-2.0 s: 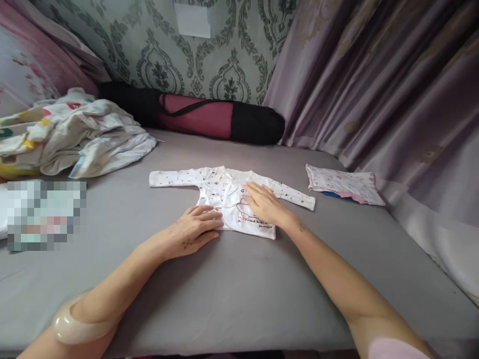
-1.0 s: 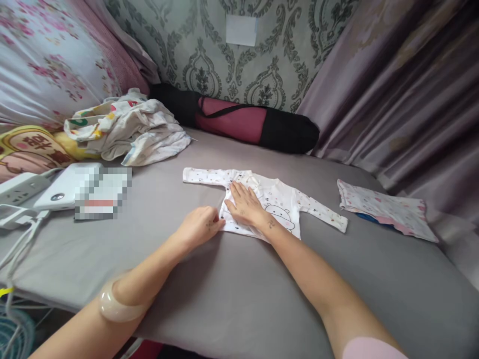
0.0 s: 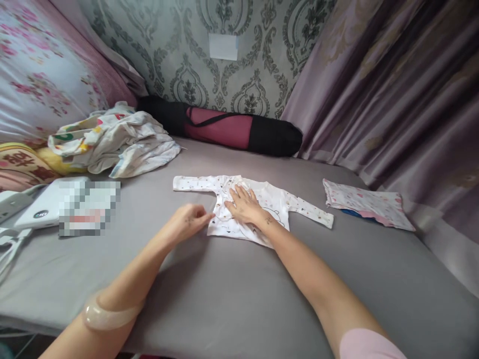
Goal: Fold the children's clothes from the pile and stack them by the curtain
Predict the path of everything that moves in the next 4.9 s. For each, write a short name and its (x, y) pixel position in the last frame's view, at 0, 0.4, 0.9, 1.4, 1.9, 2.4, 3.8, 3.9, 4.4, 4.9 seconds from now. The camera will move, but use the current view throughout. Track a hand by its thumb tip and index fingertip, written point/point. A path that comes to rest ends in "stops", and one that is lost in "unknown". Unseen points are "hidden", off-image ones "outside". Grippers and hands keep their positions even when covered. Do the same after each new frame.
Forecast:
left hand: (213, 214)/(203, 223) (181, 177)/(174, 180) (178, 178)/(175, 179) (226, 183)/(228, 177) (197, 184)/(190, 177) (225, 180)/(230, 170) (230, 187)/(232, 181) (239, 192)/(242, 187) (296, 216)/(295, 217) (290, 212)/(289, 210)
right hand: (226, 201)/(230, 190) (225, 183)/(232, 175) (224, 183)/(234, 176) (227, 183)/(234, 177) (225, 184)/(234, 176) (226, 185)/(234, 177) (239, 169)/(232, 170) (248, 167)/(241, 168) (301, 215)/(296, 211) (304, 208)/(297, 207)

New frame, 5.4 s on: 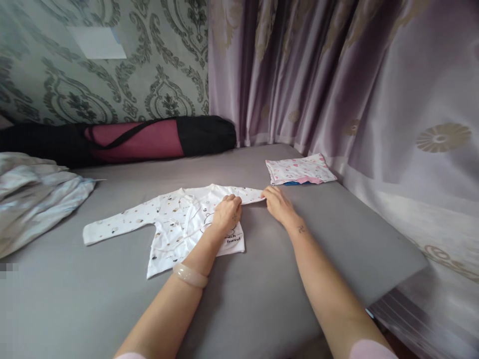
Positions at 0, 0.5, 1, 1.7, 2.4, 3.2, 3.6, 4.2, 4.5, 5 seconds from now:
left hand: (238, 205)/(241, 207) (239, 205)/(241, 209) (238, 200)/(240, 206) (232, 200)/(230, 191) stops
right hand: (270, 199)/(259, 199) (245, 188)/(243, 188) (241, 184)/(241, 185) (260, 193)/(263, 185) (274, 193)/(275, 196) (227, 163)/(228, 164) (222, 167)/(223, 168) (197, 175)/(201, 180) (225, 170)/(221, 174) (202, 191)/(201, 187)

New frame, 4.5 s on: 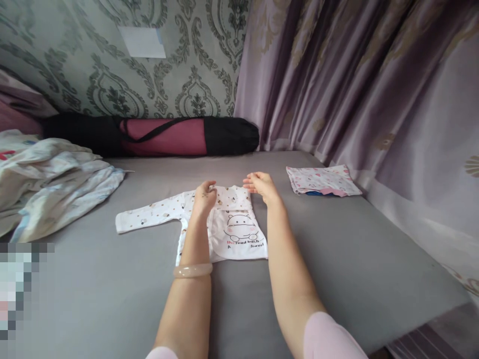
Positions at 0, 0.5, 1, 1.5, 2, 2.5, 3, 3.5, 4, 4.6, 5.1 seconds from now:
left hand: (214, 191)/(215, 183) (209, 193)/(208, 185) (206, 197)/(205, 190) (205, 196)/(206, 190) (205, 196)/(205, 191) (203, 193)/(203, 188) (170, 192)/(166, 191) (133, 215)/(125, 214) (132, 190)/(134, 199) (176, 168)/(174, 178) (176, 179)/(185, 183)
right hand: (250, 174)/(247, 177) (226, 193)/(224, 188) (219, 198)/(227, 190) (233, 191)/(241, 186) (235, 193)/(245, 185) (227, 194)/(237, 185) (202, 206)/(207, 195) unknown

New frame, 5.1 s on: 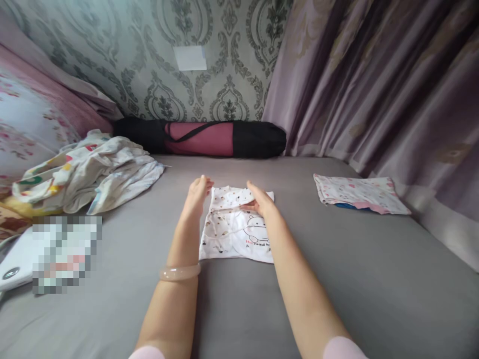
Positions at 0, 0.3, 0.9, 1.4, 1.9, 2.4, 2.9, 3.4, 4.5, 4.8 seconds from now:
left hand: (206, 177)/(213, 180) (215, 198)/(217, 185) (218, 194)/(221, 184) (231, 194)/(231, 191) (231, 200)/(223, 191) (223, 194)/(220, 186) (215, 195)/(212, 187) unknown
right hand: (247, 182)/(242, 190) (248, 198)/(246, 193) (259, 191)/(253, 185) (232, 205)/(233, 191) (246, 200)/(254, 191) (256, 184)/(261, 177) (249, 190)/(256, 181) (228, 204)/(230, 193) (280, 213)/(277, 212) (277, 238)/(279, 231)

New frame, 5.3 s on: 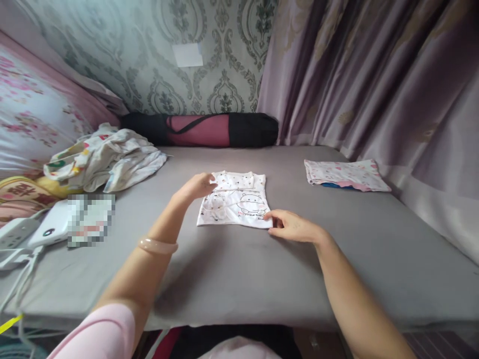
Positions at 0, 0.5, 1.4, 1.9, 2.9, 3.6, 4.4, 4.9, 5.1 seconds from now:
white patterned baby shirt: (236, 199) (236, 199) (237, 197) (239, 209) (241, 196) stops
left hand: (216, 185)/(217, 182) (195, 227)/(211, 223) (204, 213)/(212, 211) (198, 230)/(209, 229) (214, 182)/(216, 184) (213, 179)/(213, 183) (231, 194)/(232, 188) (231, 195)/(225, 185) (231, 196)/(223, 186)
right hand: (271, 231)/(263, 222) (273, 223)/(264, 222) (272, 216)/(256, 219) (284, 231)/(266, 234) (266, 185)/(265, 184) (267, 183)/(267, 181) (233, 195)/(232, 186) (239, 195)/(244, 185) (245, 193)/(254, 185)

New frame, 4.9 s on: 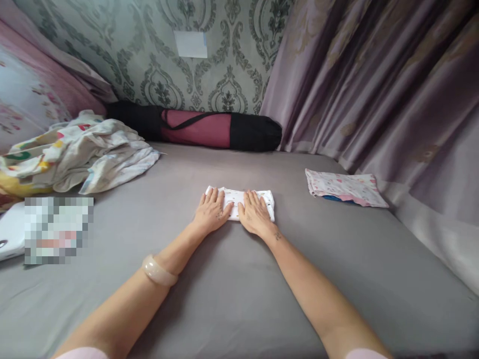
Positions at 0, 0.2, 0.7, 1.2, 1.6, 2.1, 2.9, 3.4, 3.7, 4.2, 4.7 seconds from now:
left hand: (231, 204)/(224, 192) (231, 205)/(221, 193) (226, 201)/(220, 192) (224, 201)/(220, 194) (218, 200)/(221, 194) (209, 198)/(216, 188) (200, 196)/(206, 185) (199, 194)/(206, 185) (208, 193)/(215, 185) (224, 202)/(231, 191) (235, 203)/(233, 195)
right hand: (240, 204)/(244, 193) (246, 203)/(256, 193) (254, 200)/(261, 187) (252, 200)/(259, 190) (239, 207)/(243, 195) (228, 203)/(231, 192) (216, 200)/(218, 194) (204, 198)/(212, 188) (221, 199)/(227, 186) (237, 204)/(241, 191) (239, 206)/(240, 194)

